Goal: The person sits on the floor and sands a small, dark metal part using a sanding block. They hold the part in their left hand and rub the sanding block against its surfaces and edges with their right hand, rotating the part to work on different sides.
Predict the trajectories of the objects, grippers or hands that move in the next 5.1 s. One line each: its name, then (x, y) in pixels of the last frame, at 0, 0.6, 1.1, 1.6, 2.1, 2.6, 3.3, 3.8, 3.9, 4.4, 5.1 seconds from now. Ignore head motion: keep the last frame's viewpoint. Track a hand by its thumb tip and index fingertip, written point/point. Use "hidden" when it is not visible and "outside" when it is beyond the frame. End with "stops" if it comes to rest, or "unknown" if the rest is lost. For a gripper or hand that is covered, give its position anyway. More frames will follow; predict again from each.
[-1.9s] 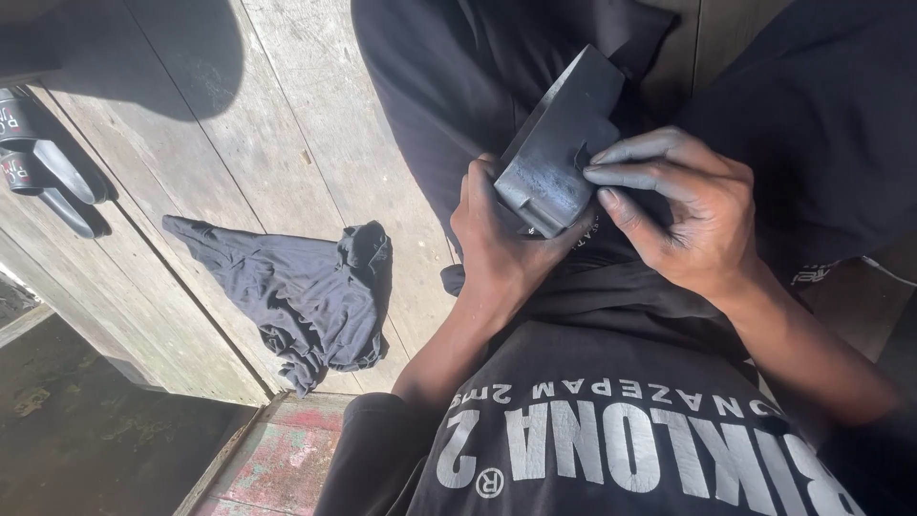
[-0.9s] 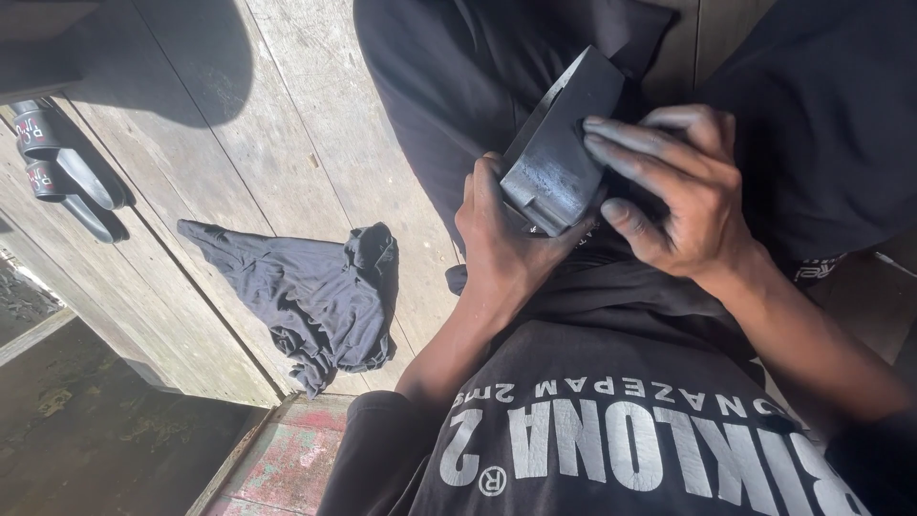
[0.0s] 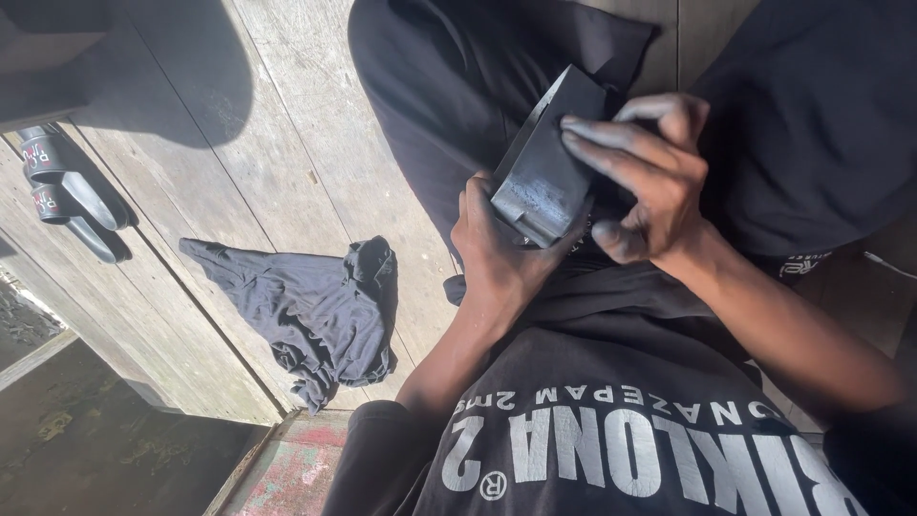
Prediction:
dark gray hollow metal casing: (549, 158) (563, 172) (559, 167) (556, 168) (560, 163) (557, 157) (552, 150) (558, 154) (567, 153) (560, 147) (542, 155)
small dark sanding pad: (563, 125) hidden hidden (556, 107) (559, 100) (553, 179) (552, 184) (556, 179) (557, 177) (559, 167) hidden
left hand: (585, 213)/(500, 190) (583, 226)/(525, 218) (586, 221)/(520, 210) (590, 228)/(517, 208) (592, 218)/(524, 195) (581, 226)/(518, 203) (576, 215)/(506, 192) (590, 222)/(525, 197) (595, 232)/(533, 202) (589, 226)/(519, 188) (575, 215)/(508, 182)
right hand: (602, 239)/(561, 139) (595, 194)/(569, 87) (586, 225)/(556, 105) (595, 249)/(555, 127) (604, 221)/(564, 117) (579, 269)/(561, 194) (587, 283)/(562, 199) (584, 270)/(563, 200) (572, 263)/(549, 179) (593, 285)/(562, 192) (560, 266)/(536, 169)

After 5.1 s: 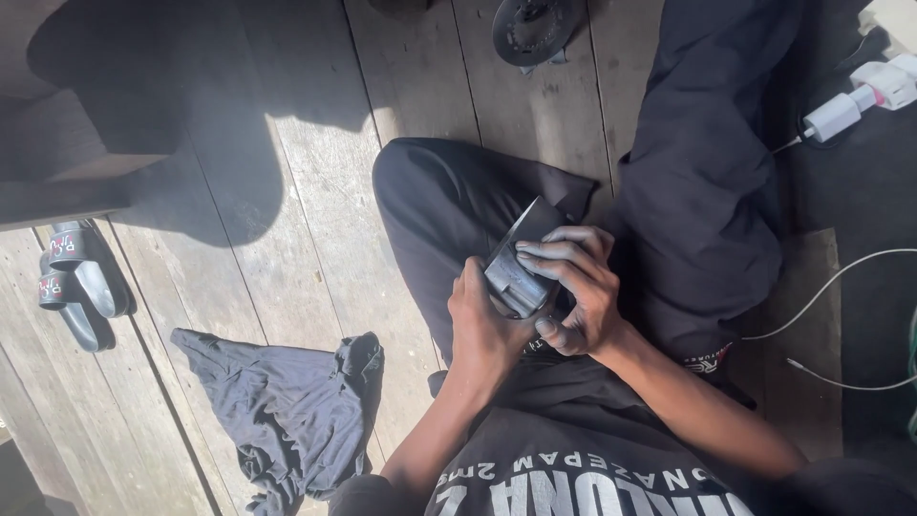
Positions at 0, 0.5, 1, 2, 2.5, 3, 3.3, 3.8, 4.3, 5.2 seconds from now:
left hand: (551, 306)/(496, 278) (541, 297)/(487, 282) (539, 303)/(484, 279) (540, 305)/(483, 294) (541, 314)/(481, 304) (556, 308)/(505, 286) (551, 280)/(489, 264) (559, 279)/(499, 267) (544, 276)/(484, 263) (543, 280)/(483, 268)
right hand: (540, 336)/(519, 265) (530, 332)/(505, 263) (536, 334)/(508, 270) (539, 268)/(527, 217) (529, 285)/(521, 255) (534, 273)/(524, 265) (532, 255)/(519, 242) (513, 243)/(506, 230) (521, 234)/(514, 224) (522, 231)/(517, 232)

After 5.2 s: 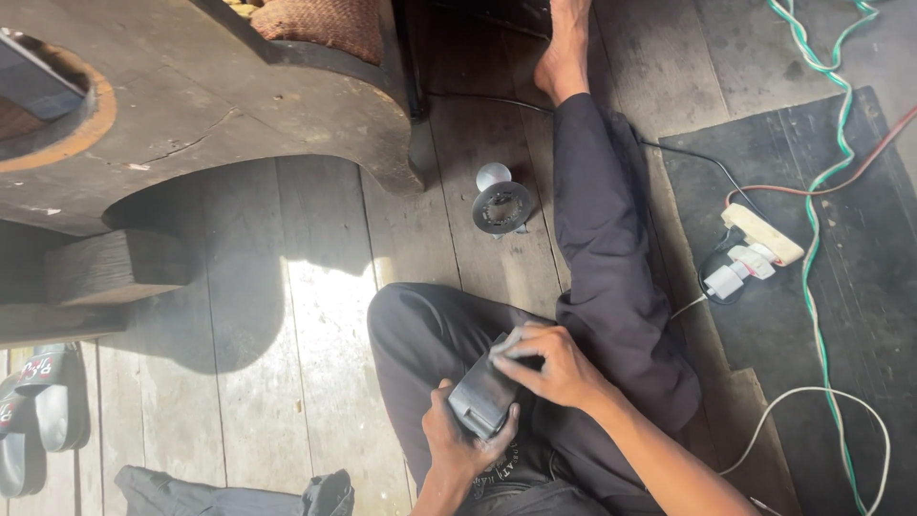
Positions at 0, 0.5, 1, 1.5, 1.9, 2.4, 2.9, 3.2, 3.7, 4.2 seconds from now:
dark gray hollow metal casing: (487, 388) (491, 388) (496, 397) (498, 404) stops
left hand: (515, 410)/(460, 398) (519, 407)/(464, 394) (527, 415)/(471, 403) (528, 421)/(474, 402) (530, 434)/(476, 413) (535, 425)/(482, 400) (524, 424)/(476, 392) (527, 431)/(476, 401) (524, 444)/(478, 398) (522, 447)/(478, 419)
right hand: (495, 361)/(490, 362) (503, 358)/(498, 354) (495, 363)/(485, 354) (493, 374)/(483, 369) (495, 383)/(499, 384) (490, 362)/(509, 374) (499, 366)/(483, 364) (503, 373)/(483, 378) (497, 368)/(491, 356) (505, 350)/(505, 346)

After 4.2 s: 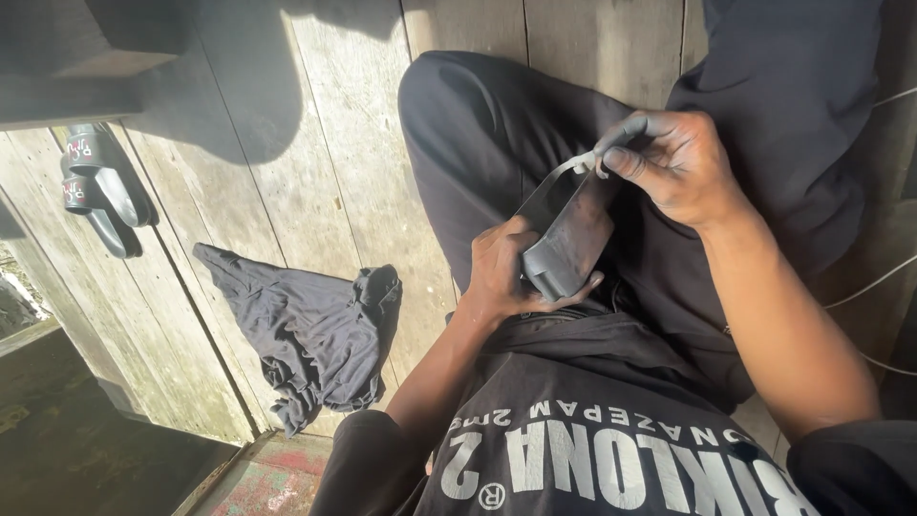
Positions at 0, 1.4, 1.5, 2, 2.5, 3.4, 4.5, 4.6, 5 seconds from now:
dark gray hollow metal casing: (569, 229) (558, 252) (551, 252) (562, 232) (574, 226) (578, 234) stops
small dark sanding pad: (619, 145) hidden hidden (619, 152) (587, 205) (607, 180) (600, 222) (599, 250) (609, 167)
left hand: (594, 282)/(541, 245) (579, 293)/(518, 265) (569, 292)/(517, 271) (579, 286)/(513, 265) (605, 287)/(535, 264) (576, 312)/(556, 308) (554, 280)/(544, 311) (556, 278)/(546, 311) (586, 311)/(545, 306)
right hand: (589, 155)/(589, 149) (558, 215)/(563, 210) (550, 215)/(559, 207) (615, 126)/(607, 137) (576, 221)/(612, 168) (590, 169)/(610, 175) (584, 232)/(625, 173) (580, 255)/(631, 185) (594, 172)/(653, 121)

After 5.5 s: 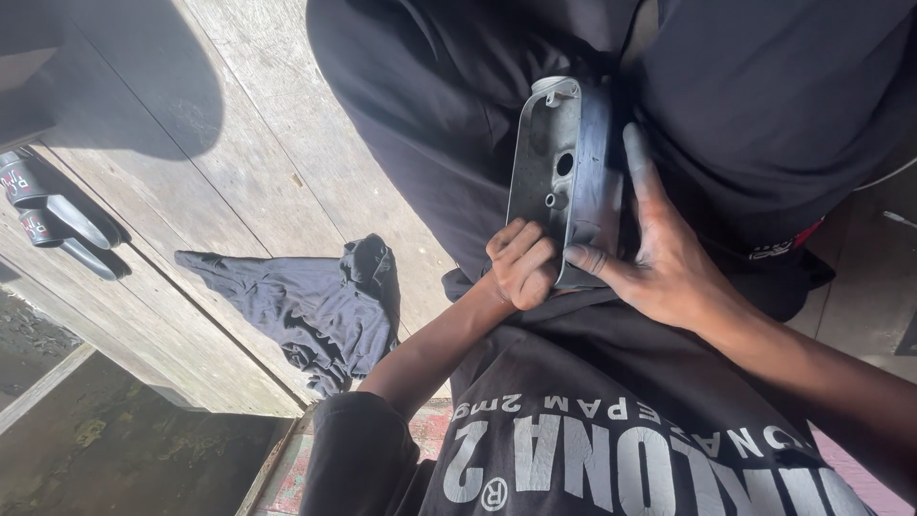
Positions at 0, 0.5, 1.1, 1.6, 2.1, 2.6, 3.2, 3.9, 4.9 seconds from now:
small dark sanding pad: (592, 244) (598, 81) (602, 117) (595, 249) (591, 239) (602, 160) (594, 250) (597, 71) (601, 142)
left hand: (554, 248)/(538, 280) (585, 278)/(543, 275) (545, 246)/(541, 281) (549, 246)/(545, 281) (549, 245)/(545, 281) (543, 243)/(544, 279) (544, 241)/(541, 278) (580, 277)/(533, 266) (601, 253)/(528, 264)
right hand: (568, 255)/(633, 126) (577, 90)/(653, 10) (584, 130)/(657, 32) (572, 263)/(630, 138) (570, 253)/(638, 117) (582, 170)/(676, 53) (576, 269)/(645, 127) (578, 82)/outside (578, 162)/(665, 36)

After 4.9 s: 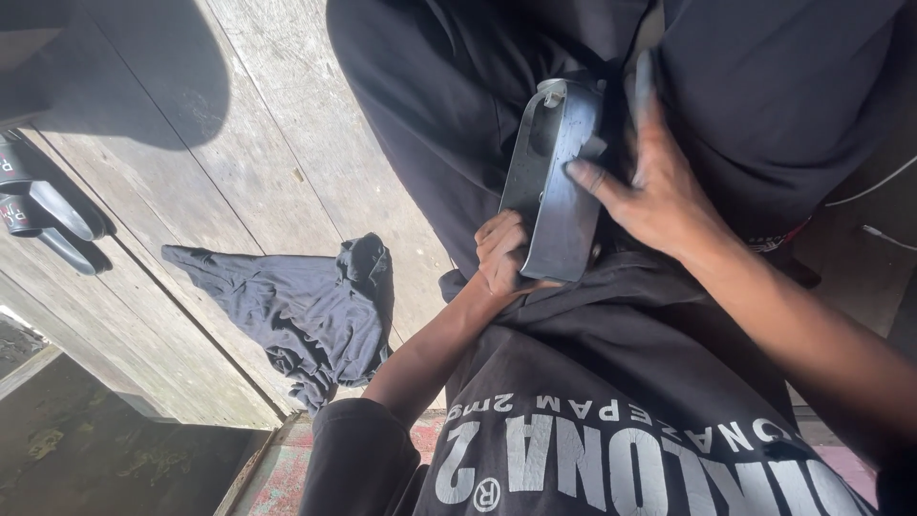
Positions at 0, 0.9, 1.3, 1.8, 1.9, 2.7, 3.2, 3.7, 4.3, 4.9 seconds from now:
small dark sanding pad: (590, 151) (595, 235) (601, 248) (582, 284) (585, 288) (579, 260) (590, 260) (610, 271) (577, 229) (600, 255)
left hand: (589, 255)/(518, 265) (557, 266)/(526, 271) (536, 238)/(532, 272) (542, 240)/(541, 271) (542, 241)/(537, 272) (550, 249)/(536, 271) (539, 240)/(539, 270) (566, 280)/(540, 279) (573, 274)/(539, 266) (564, 281)/(536, 266)
right hand: (568, 168)/(650, 55) (576, 252)/(635, 129) (585, 268)/(656, 143) (562, 295)/(631, 175) (563, 296)/(638, 170) (561, 278)/(641, 142) (575, 282)/(658, 149) (598, 293)/(674, 162) (566, 248)/(649, 120) (587, 274)/(657, 147)

